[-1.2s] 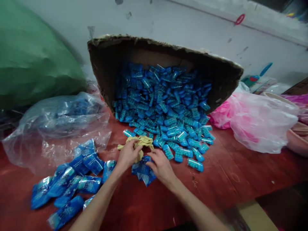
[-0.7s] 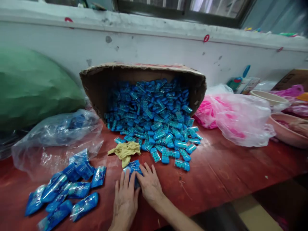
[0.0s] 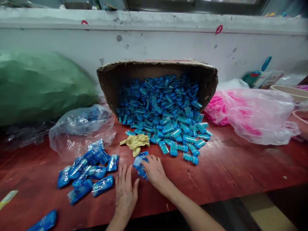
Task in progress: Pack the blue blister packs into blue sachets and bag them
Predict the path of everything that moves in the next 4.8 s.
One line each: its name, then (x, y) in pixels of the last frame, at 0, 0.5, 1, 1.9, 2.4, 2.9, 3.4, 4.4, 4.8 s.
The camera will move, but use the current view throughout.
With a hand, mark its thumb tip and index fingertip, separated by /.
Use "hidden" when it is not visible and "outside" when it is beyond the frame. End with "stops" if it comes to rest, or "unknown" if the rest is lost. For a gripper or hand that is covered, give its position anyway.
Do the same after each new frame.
blue printed sachet: (140, 164) (147, 170) (140, 166) (141, 163) (143, 165) (143, 165) (144, 171) (144, 170) (144, 168)
teal blister pack: (164, 148) (164, 148) (164, 148) (164, 148) (164, 148) (164, 148) (161, 146) (161, 158) (156, 159)
left hand: (135, 176)/(131, 163) (133, 148)/(131, 140) (153, 192)/(154, 180) (147, 167)/(146, 167) (147, 166)/(146, 165) (147, 164)/(148, 166) (142, 170)/(142, 176) (141, 169)/(142, 174) (141, 165)/(141, 170)
right hand: (143, 167)/(141, 163) (140, 148)/(138, 147) (144, 165)/(144, 165) (147, 168)/(149, 159) (148, 164)/(148, 167) (150, 163)/(152, 170) (161, 153)/(161, 145) (161, 157)/(161, 148) (159, 157)/(159, 150)

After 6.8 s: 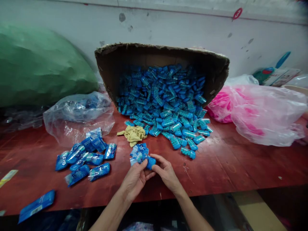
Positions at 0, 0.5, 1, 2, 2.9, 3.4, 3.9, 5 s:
blue printed sachet: (145, 160) (147, 163) (147, 163) (146, 164) (144, 165) (144, 169) (143, 168) (142, 165)
left hand: (149, 160)/(149, 158) (148, 162)/(151, 160) (149, 161)/(152, 162) (147, 162)/(150, 161) (146, 162)/(147, 164) (148, 168)/(150, 166) (148, 167)/(150, 166) (145, 165)/(149, 165)
right hand: (153, 166)/(150, 155) (151, 171)/(151, 157) (151, 167)/(149, 158) (150, 173)/(150, 157) (149, 173)/(148, 164) (148, 182)/(146, 163) (148, 179)/(146, 162) (147, 174)/(147, 161)

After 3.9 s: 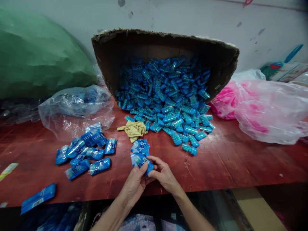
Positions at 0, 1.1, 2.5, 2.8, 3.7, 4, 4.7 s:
blue printed sachet: (143, 164) (143, 161) (79, 132) stops
left hand: (149, 163)/(151, 162) (146, 160)/(150, 161) (90, 142)/(92, 138) (135, 132)/(133, 125) (142, 157)/(143, 159) (140, 155)/(140, 159) (141, 158)/(141, 160)
right hand: (149, 174)/(147, 157) (147, 170)/(148, 156) (133, 132)/(134, 131) (142, 142)/(139, 135) (145, 158)/(143, 149) (145, 151)/(145, 159) (148, 155)/(148, 150)

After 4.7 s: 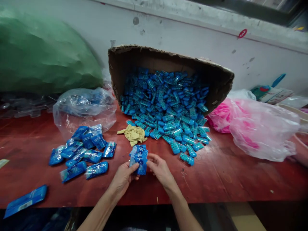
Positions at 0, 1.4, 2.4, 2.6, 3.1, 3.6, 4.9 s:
blue printed sachet: (139, 165) (137, 164) (138, 162) (138, 161) (138, 158) (140, 155) (142, 161)
teal blister pack: (175, 148) (159, 155) (153, 164) (152, 164) (152, 164) (150, 159) hidden
left hand: (141, 164)/(140, 166) (137, 163)/(138, 168) (135, 158)/(137, 166) (134, 158)/(137, 165) (137, 154)/(140, 159) (140, 150)/(141, 152) (146, 159)/(149, 153)
right hand: (147, 161)/(147, 156) (161, 161)/(159, 153) (155, 171)/(151, 160) (154, 171)/(150, 159) (152, 170)/(150, 161) (148, 163)/(147, 153) (151, 163)/(148, 151)

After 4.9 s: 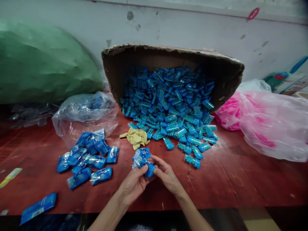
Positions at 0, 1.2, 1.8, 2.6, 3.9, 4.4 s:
blue printed sachet: (145, 166) (135, 161) hidden hidden hidden hidden
blue printed sachet: hidden (143, 153) (143, 153) (141, 162) (144, 159) (142, 162)
teal blister pack: (168, 143) (168, 143) (168, 143) (168, 143) (168, 143) (163, 149)
left hand: (148, 165)/(151, 159) (134, 161)/(139, 160) (128, 154)/(127, 147) (142, 163)/(143, 164) (146, 159)/(146, 164) (140, 162)/(140, 168)
right hand: (153, 170)/(150, 156) (146, 173)/(145, 156) (146, 147)/(145, 144) (145, 167)/(145, 154) (152, 156)/(152, 164) (164, 152)/(164, 148)

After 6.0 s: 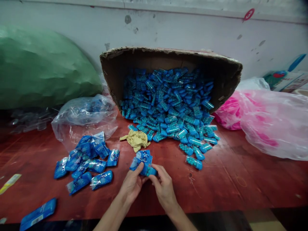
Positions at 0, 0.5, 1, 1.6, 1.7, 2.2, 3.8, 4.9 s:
blue printed sachet: (140, 166) (143, 167) (145, 167) (146, 167) (146, 166) (145, 167) hidden hidden
blue printed sachet: hidden hidden hidden hidden hidden (144, 156) (144, 163) (143, 160)
left hand: (144, 163)/(145, 162) (147, 165)/(150, 161) (146, 166)/(149, 164) (151, 169)/(153, 168) (151, 168)/(153, 168) (150, 169)/(152, 168) (142, 173)/(137, 160) unknown
right hand: (153, 175)/(150, 166) (154, 171)/(153, 167) (152, 177)/(153, 160) (154, 172)/(151, 162) (156, 171)/(152, 162) (149, 177)/(148, 162) (146, 170)/(143, 168) (152, 160)/(154, 168)

